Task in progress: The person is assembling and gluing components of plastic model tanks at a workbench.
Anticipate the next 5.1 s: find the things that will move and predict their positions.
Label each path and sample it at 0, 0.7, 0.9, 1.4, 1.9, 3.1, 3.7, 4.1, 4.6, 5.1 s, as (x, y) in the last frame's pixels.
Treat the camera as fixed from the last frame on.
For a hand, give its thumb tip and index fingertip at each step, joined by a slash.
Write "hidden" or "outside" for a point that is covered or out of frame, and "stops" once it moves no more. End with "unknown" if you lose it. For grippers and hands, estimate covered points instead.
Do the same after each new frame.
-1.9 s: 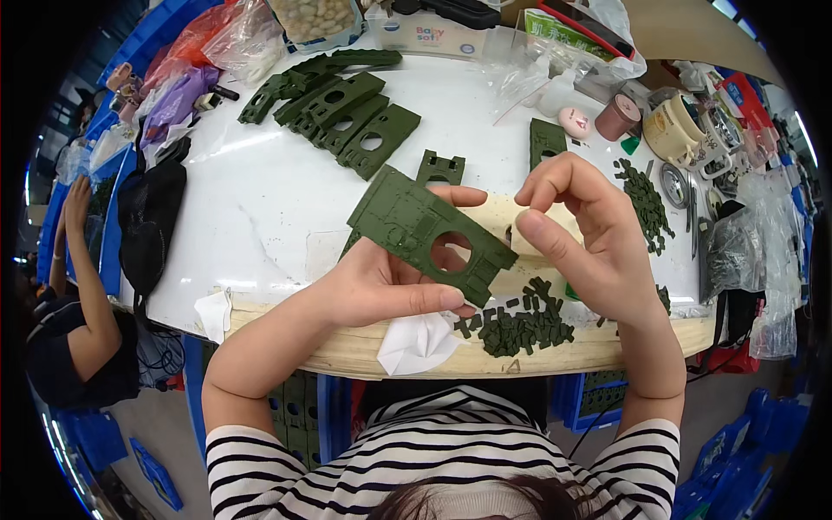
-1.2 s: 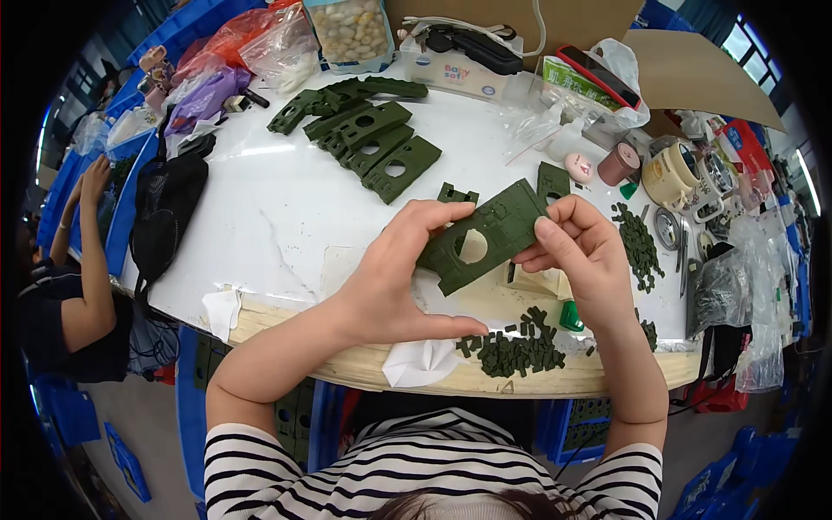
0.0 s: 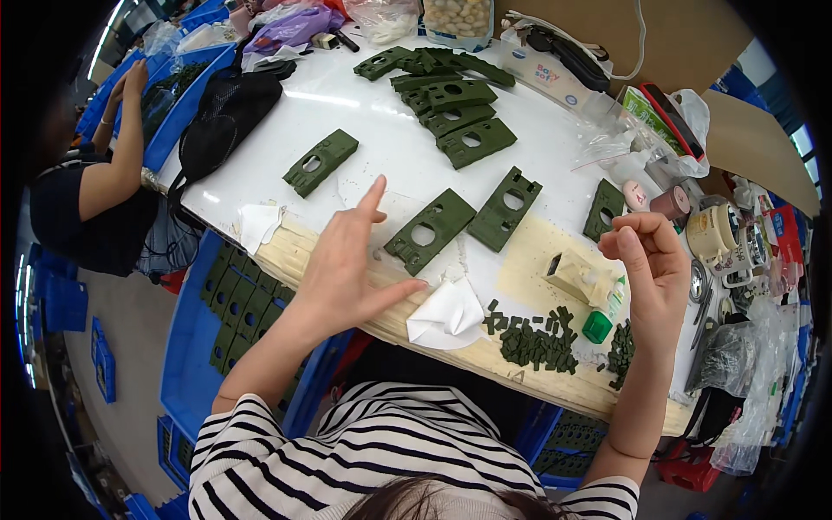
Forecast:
green plastic tank hull: (430, 231) (539, 229) (517, 215) (504, 209) (513, 218) (513, 242) (512, 253) (511, 256) (510, 257) (503, 185)
small green plastic hatch piece: hidden hidden hidden hidden hidden (580, 244) (565, 243) (562, 243) (559, 243) hidden
left hand: (409, 271)/(382, 179) (526, 297)/(554, 148) (532, 257)/(538, 181) (517, 234)/(526, 184) (525, 247)/(535, 191) (523, 279)/(544, 207) (525, 291)/(545, 222) (523, 292)/(546, 222) (522, 295)/(544, 229) (521, 222)/(517, 150)
right hand: (624, 232)/(617, 228) (573, 292)/(607, 217) (587, 273)/(619, 203) (657, 256)/(660, 252) (662, 252)/(668, 253) (584, 253)/(583, 244) (571, 257)/(572, 253) (566, 256)/(571, 253) (565, 257)/(575, 260) (527, 312)/(531, 302)

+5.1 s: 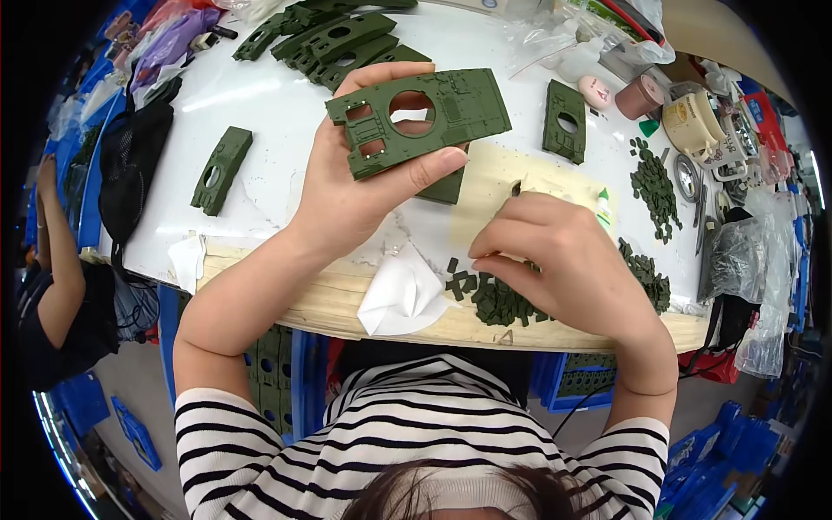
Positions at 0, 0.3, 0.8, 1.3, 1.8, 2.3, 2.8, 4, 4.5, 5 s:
green plastic tank hull: (420, 120) (429, 128) (437, 132) (466, 167) (486, 224) (487, 238) (491, 240) (490, 238) (489, 252) (491, 268)
small green rectangular plastic piece: hidden hidden hidden (575, 161) (544, 161) (542, 181) (485, 223) (480, 213) hidden hidden
left hand: (452, 161)/(423, 72) (459, 171)/(436, 81) (472, 172)/(447, 90) (478, 215)/(481, 117) (478, 269)/(514, 164) (476, 279)/(516, 177) (482, 288)/(515, 181) (488, 292)/(513, 183) (470, 282)/(516, 189) (477, 304)/(528, 210)
right hand: (495, 266)/(496, 254) (476, 271)/(468, 265) (476, 280)/(457, 262) (582, 171)/(569, 146) (554, 172)/(541, 153) (554, 184)/(539, 178) (504, 239)/(509, 226) (493, 226)/(513, 217) (533, 202)/(549, 167) (505, 229)/(507, 168)

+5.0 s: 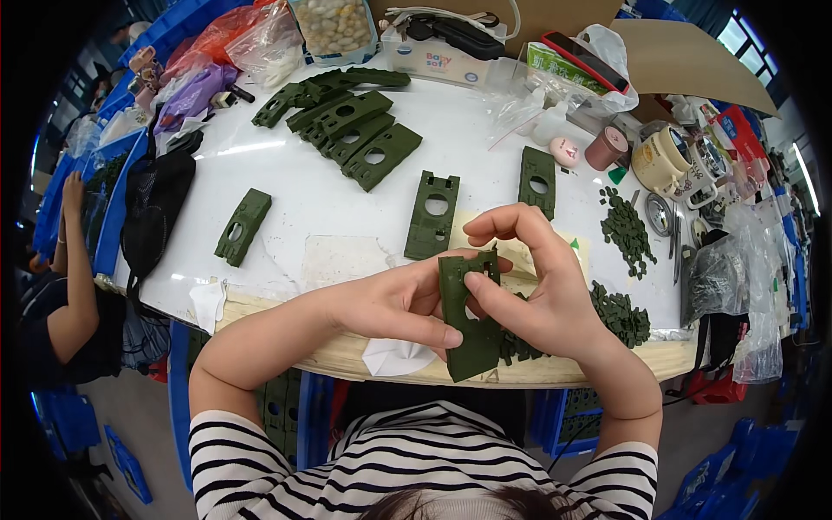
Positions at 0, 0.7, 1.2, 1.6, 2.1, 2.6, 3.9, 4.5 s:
green plastic tank hull: (471, 313) (447, 356) (502, 172) (499, 184) (487, 190) (398, 316) (410, 187) (404, 180)
small green rectangular plastic piece: hidden hidden hidden hidden hidden hidden (635, 270) (468, 209)
left hand: (460, 343)/(502, 265) (421, 293)/(477, 328) outside outside outside (412, 371)/(398, 250) (396, 184)/(434, 170) (403, 195)/(425, 148)
right hand: (479, 281)/(479, 233) (494, 366)/(474, 289) (523, 228)/(548, 161) (517, 236)/(543, 169) (513, 241)/(538, 177) (436, 355)/(466, 284) (646, 280)/(643, 275) (483, 215)/(480, 204)

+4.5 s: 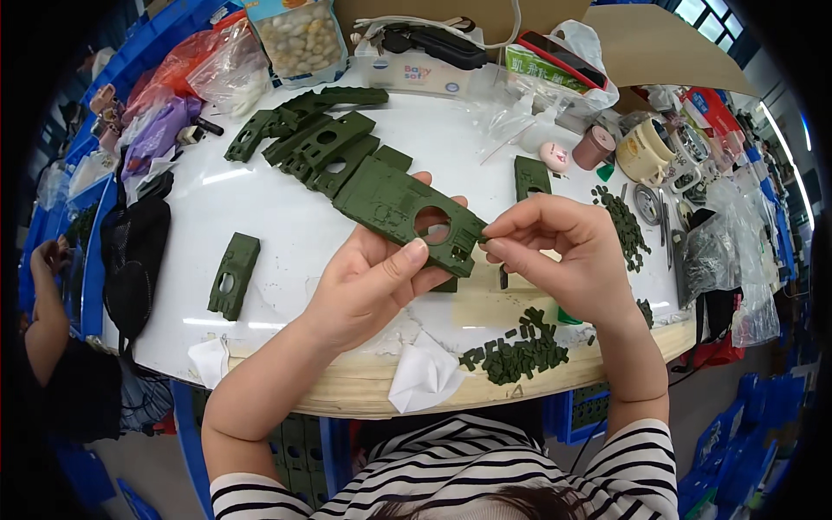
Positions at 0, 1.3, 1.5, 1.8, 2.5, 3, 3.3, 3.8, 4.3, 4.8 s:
green plastic tank hull: (411, 214) (420, 225) (421, 226) (425, 230) (405, 215) (431, 230) (479, 321) (460, 301) (435, 318) (280, 289)
small green rectangular plastic piece: (482, 239) (472, 263) (471, 265) (472, 269) hidden hidden hidden hidden hidden hidden
left hand: (417, 234)/(425, 175) (435, 251)/(433, 190) (437, 252)/(427, 186) unknown
right hand: (499, 244)/(494, 233) (482, 273)/(488, 264) (482, 273)/(488, 266) (485, 277)/(494, 270) (477, 289)/(467, 259) (507, 253)/(506, 226) (533, 237)/(498, 217) (501, 236)/(487, 220) (475, 271)/(463, 245) (477, 265)/(469, 246)

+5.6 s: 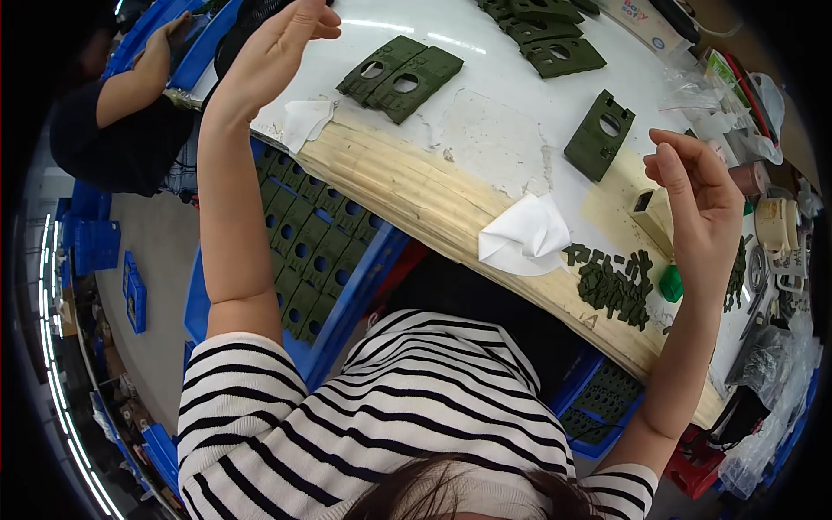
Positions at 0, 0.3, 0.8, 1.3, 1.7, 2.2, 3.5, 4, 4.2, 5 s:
green plastic tank hull: (380, 69) (380, 69) (278, 168) (232, 234) (237, 231) hidden hidden hidden hidden hidden
green plastic tank hull: (416, 83) (416, 83) (422, 90) (228, 250) (233, 246) hidden hidden hidden hidden hidden
green plastic tank hull: (599, 135) (599, 135) (599, 135) (599, 135) (599, 135) (599, 135) (616, 139) (654, 79) (617, 81) (628, 131)
left hand: outside/(333, 25) (379, 33)/(351, 51) (408, 107)/(381, 102) (235, 254)/(224, 262) (242, 255)/(232, 257) (242, 246)/(237, 244) (600, 184)/(629, 105) (687, 74)/(695, 85) (647, 64)/(662, 81) (652, 138)/(660, 108)
right hand: (664, 152)/(655, 137) (670, 149)/(661, 131) (674, 141)/(665, 119) (672, 136)/(660, 112) (664, 135)/(655, 114) (667, 141)/(660, 123) (650, 199)/(679, 152) (755, 185)/(759, 186) (737, 230)/(741, 226) (760, 204)/(761, 191)

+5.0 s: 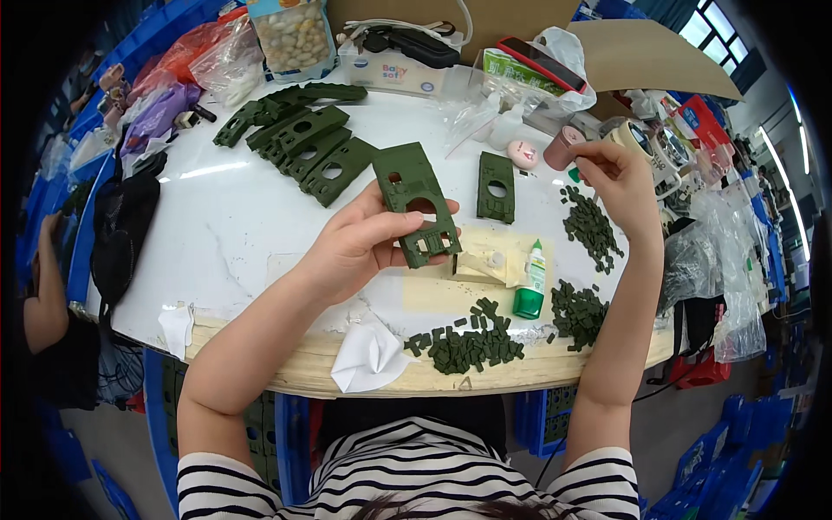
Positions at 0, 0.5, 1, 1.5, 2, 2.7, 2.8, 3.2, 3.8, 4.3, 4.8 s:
green plastic tank hull: (416, 204) (431, 227) (434, 252) (435, 260) (435, 267) (435, 267) (434, 267) (435, 267) (440, 259) stops
small green plastic hatch piece: (572, 156) (482, 193) (465, 214) (453, 227) (450, 234) (447, 235) (447, 234) (446, 236) (445, 229) stops
left hand: (419, 215)/(428, 168) (433, 228)/(441, 190) (440, 246)/(458, 219) (444, 263)/(458, 228) (443, 271)/(459, 242) (443, 271)/(461, 242) (443, 273)/(461, 243) (442, 275)/(460, 245) (441, 268)/(458, 236) (440, 267)/(451, 233) (442, 268)/(454, 229)
right hand: (580, 165)/(576, 153) (495, 198)/(488, 186) (475, 220)/(466, 204) (467, 235)/(469, 224) (464, 241)/(464, 233) (462, 241)/(465, 232) (461, 238)/(464, 232) (460, 240)/(469, 234) (458, 235)/(466, 224) stops

